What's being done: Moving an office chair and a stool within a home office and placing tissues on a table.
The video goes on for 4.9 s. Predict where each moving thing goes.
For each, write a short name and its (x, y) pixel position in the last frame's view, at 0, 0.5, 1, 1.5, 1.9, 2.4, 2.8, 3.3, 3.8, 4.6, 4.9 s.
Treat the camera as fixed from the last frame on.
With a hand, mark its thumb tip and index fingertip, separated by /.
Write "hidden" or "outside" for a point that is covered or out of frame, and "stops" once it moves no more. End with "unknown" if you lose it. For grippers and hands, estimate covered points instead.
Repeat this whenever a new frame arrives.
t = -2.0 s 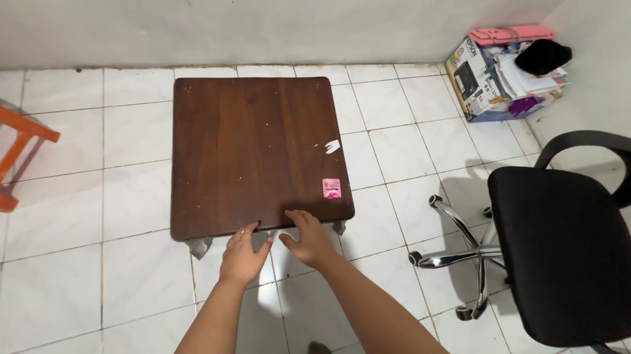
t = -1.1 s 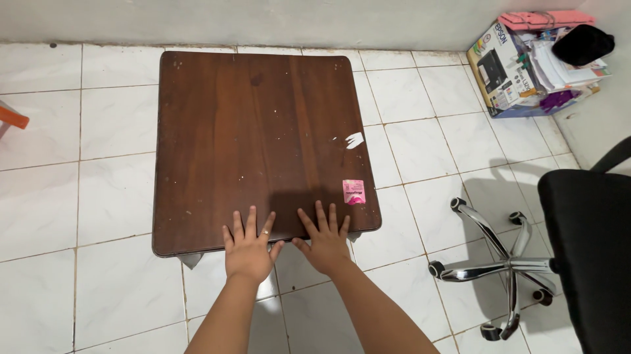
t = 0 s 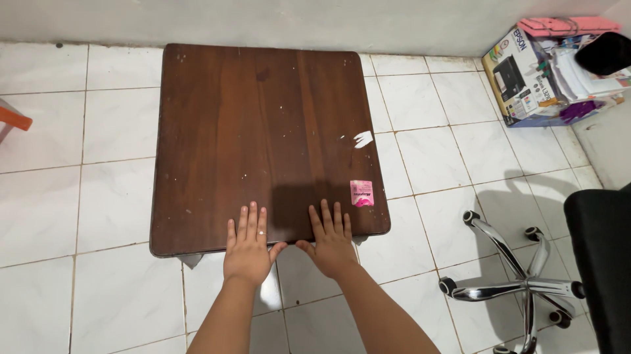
low dark wooden table: (266, 145) (268, 143) (267, 142) (264, 138) (259, 138) (261, 134) (260, 134) (259, 135) (257, 138) (260, 176) (260, 176)
left hand: (287, 243)/(262, 208) (287, 239)/(263, 205) (289, 234)/(263, 203) (289, 237)/(262, 203) (284, 235)/(257, 203) (288, 231)/(262, 200) (288, 231)/(261, 200) (288, 230)/(261, 200) (285, 244)/(267, 216) outside/(269, 332) outside
right hand: (297, 243)/(314, 206) (297, 239)/(313, 203) (300, 235)/(312, 199) (300, 237)/(312, 200) (295, 235)/(308, 198) (299, 231)/(311, 196) (299, 231)/(311, 194) (297, 230)/(309, 195) (298, 239)/(309, 199) outside/(382, 305) outside

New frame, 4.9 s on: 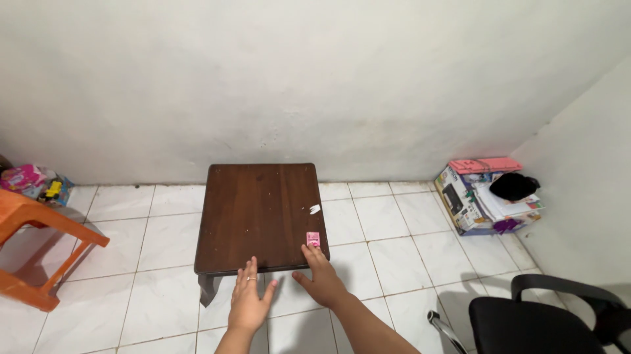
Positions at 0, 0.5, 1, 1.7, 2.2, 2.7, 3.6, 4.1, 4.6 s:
left hand: (276, 281)/(253, 257) (268, 333)/(242, 297) outside/(211, 328) outside outside outside outside outside outside
right hand: (293, 274)/(303, 245) (297, 324)/(308, 280) outside/(297, 306) outside/(168, 334) outside/(103, 351) (61, 341)/(78, 284) outside outside outside

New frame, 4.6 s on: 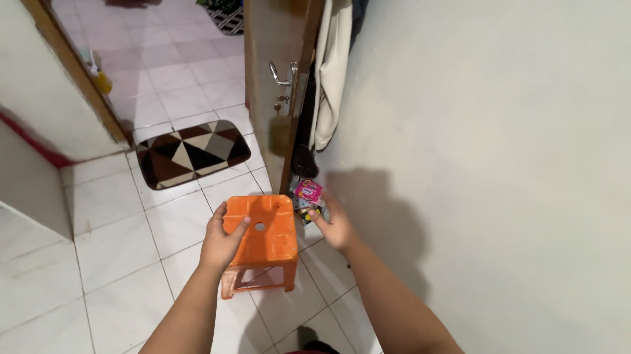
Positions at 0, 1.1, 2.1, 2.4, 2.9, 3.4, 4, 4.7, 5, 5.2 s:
orange plastic stool: (260, 229) (280, 198) (283, 209) (283, 212) (269, 201) (253, 188) (210, 164) (127, 151) (90, 149) (56, 148)
left hand: (249, 219)/(223, 204) (265, 208)/(250, 207) (262, 205)/(250, 214) (264, 207)/(254, 215) (247, 199)/(241, 209) (233, 195)/(223, 204) (187, 183)/(155, 193) (100, 176)/(63, 196) (60, 176)/(29, 198) (26, 178)/outside
right hand: (311, 211)/(324, 191) (304, 198)/(310, 192) (301, 201)/(310, 203) (301, 204)/(307, 208) (289, 190)/(296, 189) (276, 173)/(280, 169) (239, 143)/(237, 138) (159, 123)/(157, 116) (123, 119)/(123, 113) (92, 117)/(91, 111)

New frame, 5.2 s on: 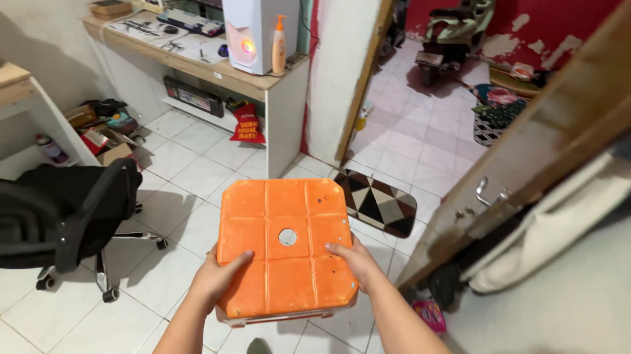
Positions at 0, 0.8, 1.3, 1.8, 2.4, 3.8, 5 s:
orange plastic stool: (287, 239) (255, 160) (246, 130) (229, 118) (204, 109) (188, 130) (187, 135)
left hand: (250, 253)/(225, 245) (229, 166)/(214, 170) (225, 131)/(203, 138) (213, 115)/(192, 127) (188, 106)/(170, 119) (175, 124)/(161, 135) (178, 132)/(159, 143)
right hand: (327, 245)/(332, 230) (283, 155)/(287, 146) (270, 121)/(278, 114) (252, 104)/(254, 102) (222, 91)/(224, 90) (200, 117)/(201, 115) (201, 122)/(204, 120)

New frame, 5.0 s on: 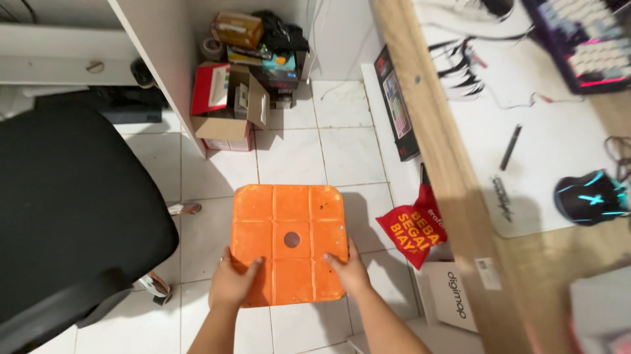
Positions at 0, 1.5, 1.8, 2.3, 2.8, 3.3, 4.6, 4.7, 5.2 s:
orange plastic stool: (291, 240) (281, 213) stops
left hand: (262, 260)/(223, 248) outside unknown
right hand: (324, 254)/(342, 233) outside outside unknown

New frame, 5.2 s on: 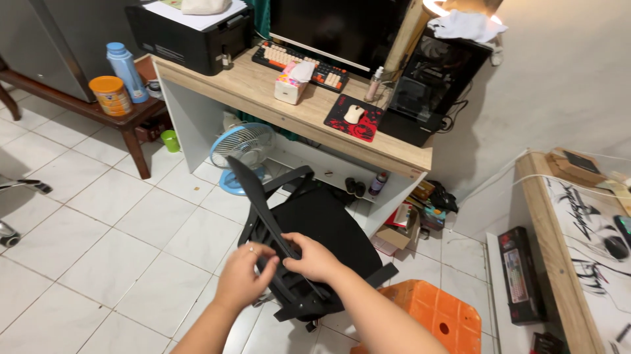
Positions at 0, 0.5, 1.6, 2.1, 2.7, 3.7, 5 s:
black mesh-back office chair: (308, 241) (322, 243) (330, 241) (325, 238) (328, 250) (298, 285) outside
left hand: (275, 261)/(271, 255) (303, 257)/(307, 231) (338, 262)/(333, 255) (328, 262)/(325, 254) (326, 280)/(339, 275) outside outside
right hand: (284, 264)/(282, 236) (358, 290)/(336, 264) (412, 271)/(403, 259) (402, 271)/(397, 261) (424, 286)/(407, 274) (415, 352)/(393, 339) outside

